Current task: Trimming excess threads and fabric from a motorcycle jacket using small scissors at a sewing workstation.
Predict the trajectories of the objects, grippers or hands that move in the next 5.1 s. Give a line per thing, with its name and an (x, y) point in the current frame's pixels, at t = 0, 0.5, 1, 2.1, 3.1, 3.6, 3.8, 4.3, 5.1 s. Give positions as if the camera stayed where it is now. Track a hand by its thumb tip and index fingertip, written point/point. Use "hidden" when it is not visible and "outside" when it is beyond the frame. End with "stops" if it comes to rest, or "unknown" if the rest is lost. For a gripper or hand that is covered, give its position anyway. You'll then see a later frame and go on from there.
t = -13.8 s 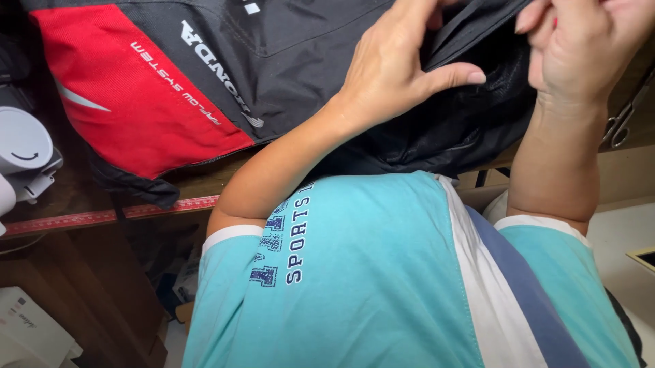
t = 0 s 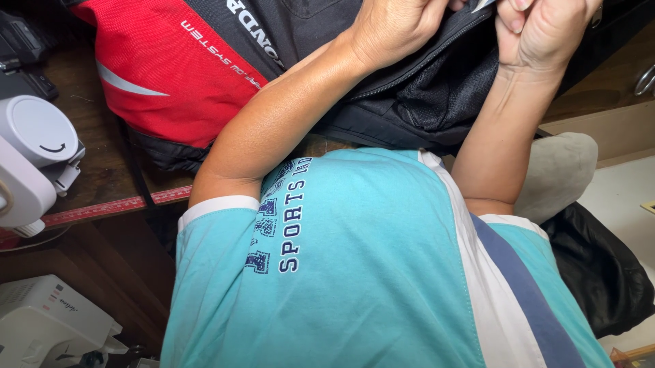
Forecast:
red and black Honda motorcycle jacket: hidden hidden hidden (322, 60) (328, 56) (328, 55) (331, 55) (327, 58) (337, 68)
blue-handled thread snips: hidden hidden (564, 45) (551, 71) (508, 78) (511, 74) (513, 72) (501, 74) (524, 59)

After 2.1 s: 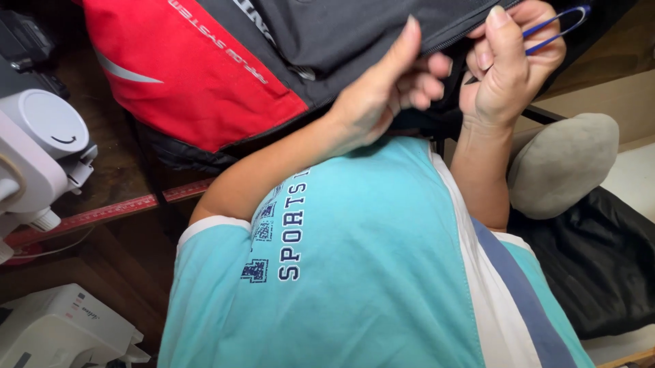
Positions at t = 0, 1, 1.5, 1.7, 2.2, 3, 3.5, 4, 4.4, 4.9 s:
red and black Honda motorcycle jacket: (307, 46) (309, 38) (308, 36) (311, 35) (308, 39) (319, 48) (309, 56) (307, 63) (314, 60) (309, 63)
blue-handled thread snips: (537, 34) (491, 43) (494, 39) (496, 37) (484, 40) (506, 23) (552, 40) (430, 90) (440, 88) (439, 85)
left hand: (417, 38)/(451, 64) (463, 4)/(453, 38) (466, 7)/(452, 47) (467, 11)/(448, 55) (459, 6)/(436, 63) (457, 20)/(440, 77) (436, 47)/(437, 81) (397, 72)/(419, 62) (409, 69)/(431, 62) (408, 71)/(423, 73)
right hand: (502, 13)/(507, 26) (490, 53)/(507, 32) (493, 43)/(502, 27) (498, 41)/(503, 26) (481, 42)/(464, 45) (508, 20)/(488, 37) (552, 39)/(535, 53) (427, 93)/(422, 95) (438, 94)/(432, 97) (436, 87)/(432, 95)

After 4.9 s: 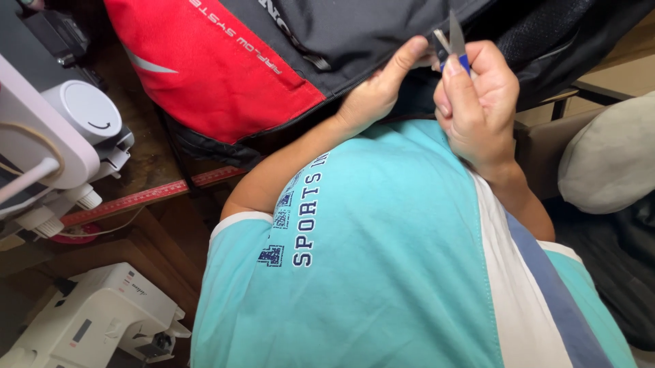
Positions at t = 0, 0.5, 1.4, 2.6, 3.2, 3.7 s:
red and black Honda motorcycle jacket: (317, 43) (319, 41) (316, 61) (322, 70) (318, 76) (313, 68)
blue-handled thread snips: (453, 55) (461, 28) (420, 98) (388, 107) (392, 97) (388, 85)
left hand: (420, 44)/(439, 45) (419, 50)/(443, 47) (348, 89)/(376, 83) (362, 89)/(381, 80) (351, 88)/(351, 61) (345, 83)/(347, 67)
right hand: (450, 57)/(447, 67) (458, 32)/(453, 48) (418, 99)/(425, 99) (388, 113)/(390, 116) (384, 102)/(386, 106) (387, 87)/(386, 96)

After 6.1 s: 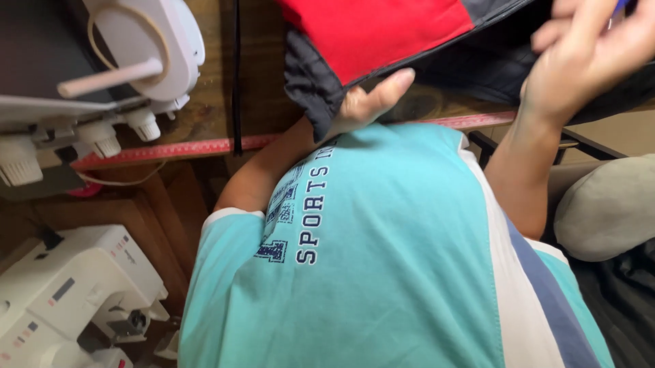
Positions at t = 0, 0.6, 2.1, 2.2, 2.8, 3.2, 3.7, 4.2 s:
red and black Honda motorcycle jacket: (435, 22) (390, 57) (390, 40) (387, 38) (381, 24) (378, 27) stops
blue-handled thread snips: (617, 10) (439, 92) (449, 78) (447, 75) (450, 67) (461, 66) (475, 57) (483, 47)
left hand: (405, 77)/(394, 37) (409, 69)/(414, 58) (418, 53)/(427, 47) (418, 49)/(423, 40) (419, 43)/(421, 26) (416, 42)/(421, 29) (410, 53)/(428, 50) (410, 56)/(422, 60)
right hand: outside (433, 97)/(435, 98) (443, 79)/(446, 87) (441, 77)/(440, 81) (442, 66)/(442, 74) (454, 67)/(457, 72) (472, 58)/(469, 65) (482, 47)/(479, 57)

